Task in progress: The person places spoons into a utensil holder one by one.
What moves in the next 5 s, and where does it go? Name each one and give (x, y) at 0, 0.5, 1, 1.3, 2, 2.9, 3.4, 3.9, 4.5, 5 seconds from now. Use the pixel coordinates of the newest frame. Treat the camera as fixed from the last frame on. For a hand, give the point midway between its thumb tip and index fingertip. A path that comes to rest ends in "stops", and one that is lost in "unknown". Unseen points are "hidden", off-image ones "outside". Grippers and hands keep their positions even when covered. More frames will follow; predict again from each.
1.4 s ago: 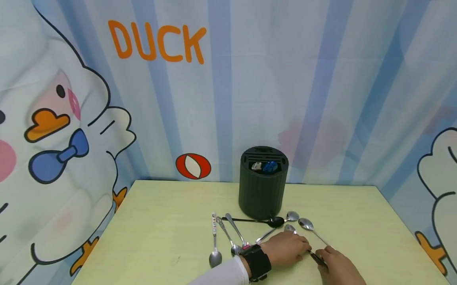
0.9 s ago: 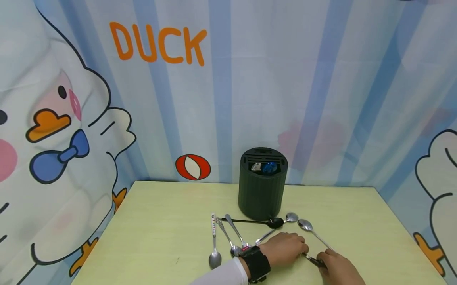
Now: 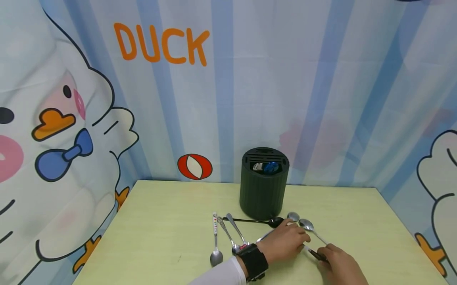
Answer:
metal spoon with dark handle: (308, 249) (309, 245) (314, 232) (316, 222) (308, 221) (303, 223) (303, 224) (299, 213) (296, 193) (291, 171)
left hand: (300, 237) (301, 229) (299, 208) (299, 204) (306, 216) (301, 214) (299, 215) (293, 206) (289, 189) (285, 168)
right hand: (311, 252) (312, 249) (313, 237) (314, 229) (306, 229) (302, 209) (296, 206) (293, 198) (291, 181) (285, 160)

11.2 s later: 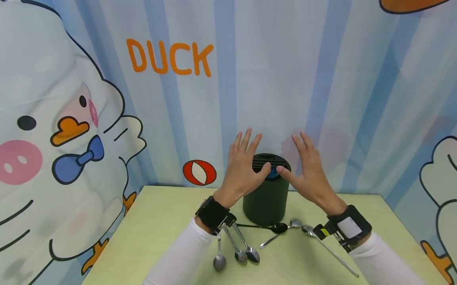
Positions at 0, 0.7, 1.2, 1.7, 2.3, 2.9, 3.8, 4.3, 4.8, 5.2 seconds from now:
metal spoon with white patterned handle: (219, 245) (219, 245) (219, 245) (219, 245) (219, 245) (219, 245) (213, 232) (214, 234) (213, 237) (213, 240)
left hand: (262, 149) (242, 179) (223, 199) (222, 216) (222, 226) (219, 237) stops
right hand: (281, 153) (254, 183) (235, 197) (226, 215) (221, 226) (219, 229) (217, 243) (219, 244) stops

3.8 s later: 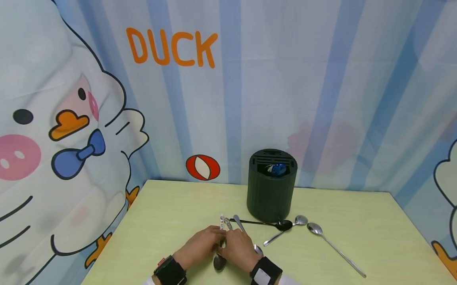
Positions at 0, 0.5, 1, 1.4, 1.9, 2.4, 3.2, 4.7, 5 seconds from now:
metal spoon with white patterned handle: (221, 243) (220, 245) (220, 245) (220, 247) (222, 244) (224, 227) (232, 224) (259, 208) (262, 204)
left hand: (223, 234) (222, 234) (222, 236) (221, 235) (220, 235) (225, 223) (233, 217) (255, 202) (257, 196)
right hand: (221, 240) (223, 241) (223, 242) (225, 244) (225, 238) (227, 207) (231, 208) (255, 197) (258, 192)

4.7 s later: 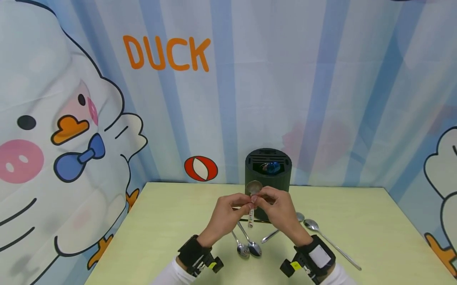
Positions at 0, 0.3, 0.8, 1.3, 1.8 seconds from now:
metal spoon with white patterned handle: (253, 204) (255, 199) (259, 184) (261, 170) (261, 159)
left hand: (251, 199) (253, 194) (256, 180) (259, 167) (258, 157)
right hand: (251, 195) (253, 189) (257, 175) (259, 162) (260, 153)

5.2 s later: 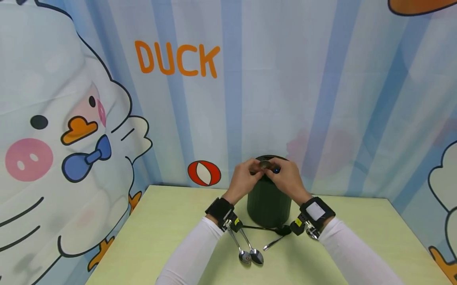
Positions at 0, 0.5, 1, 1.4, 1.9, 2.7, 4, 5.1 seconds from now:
right hand: (261, 166) (261, 168) (261, 171) (261, 171) (265, 162) (263, 190) (239, 219) (237, 242)

